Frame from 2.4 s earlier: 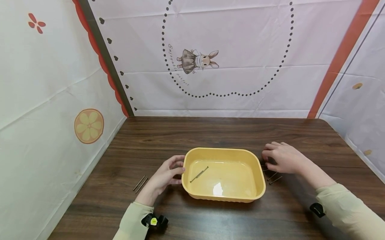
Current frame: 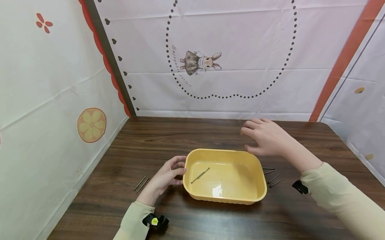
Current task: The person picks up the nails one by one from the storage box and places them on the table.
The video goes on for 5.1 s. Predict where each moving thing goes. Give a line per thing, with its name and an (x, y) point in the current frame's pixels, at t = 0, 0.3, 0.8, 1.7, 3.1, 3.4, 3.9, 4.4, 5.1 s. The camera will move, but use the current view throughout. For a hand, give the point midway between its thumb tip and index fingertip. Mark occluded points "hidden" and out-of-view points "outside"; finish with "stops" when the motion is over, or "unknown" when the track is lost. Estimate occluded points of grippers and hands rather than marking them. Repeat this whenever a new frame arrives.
right hand: (242, 141) (238, 140) (224, 143) (209, 152) (199, 169) (198, 171) (197, 174) (195, 175) (194, 176)

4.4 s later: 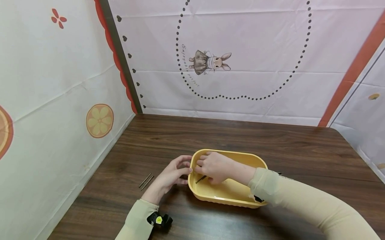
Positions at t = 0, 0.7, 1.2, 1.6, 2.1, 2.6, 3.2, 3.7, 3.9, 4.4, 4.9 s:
dark metal nail: (201, 179) (201, 180) (201, 180) (201, 180) (202, 180) (204, 169) (206, 162) (215, 156) (221, 154) (228, 151) (242, 148)
right hand: (201, 175) (200, 177) (201, 177) (201, 178) (202, 178) (205, 165) (208, 158) (219, 153) (223, 150) (233, 148) (247, 148)

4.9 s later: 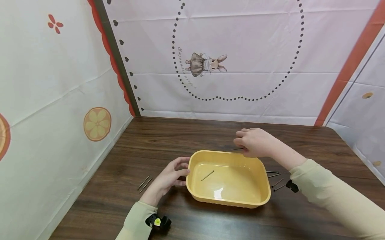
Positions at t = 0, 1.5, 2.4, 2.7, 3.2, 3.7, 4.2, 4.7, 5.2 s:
dark metal nail: (239, 149) (264, 156) (271, 164) stops
right hand: (243, 148) (267, 158) (273, 167) (275, 168) stops

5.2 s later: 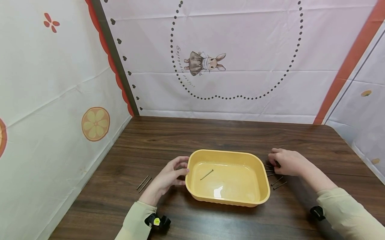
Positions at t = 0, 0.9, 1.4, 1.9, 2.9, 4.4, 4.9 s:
right hand: (276, 168) (267, 160) (262, 153) (253, 147) (236, 139) (213, 143) (208, 149)

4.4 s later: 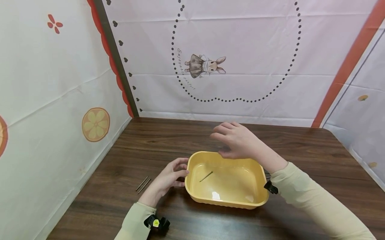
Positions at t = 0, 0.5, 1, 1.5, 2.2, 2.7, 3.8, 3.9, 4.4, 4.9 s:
right hand: (213, 144) (208, 150) (202, 158) (201, 167) (203, 176) stops

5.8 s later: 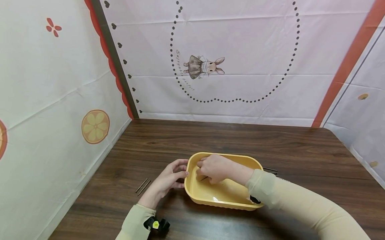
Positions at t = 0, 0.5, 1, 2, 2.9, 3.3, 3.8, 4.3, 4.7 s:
dark metal nail: (205, 178) (205, 174) (207, 170) (219, 158) (246, 150) (254, 151) (265, 152) (271, 157) (272, 160)
right hand: (204, 178) (206, 174) (209, 167) (220, 155) (251, 150) (259, 151) (269, 155) (272, 159) (272, 160)

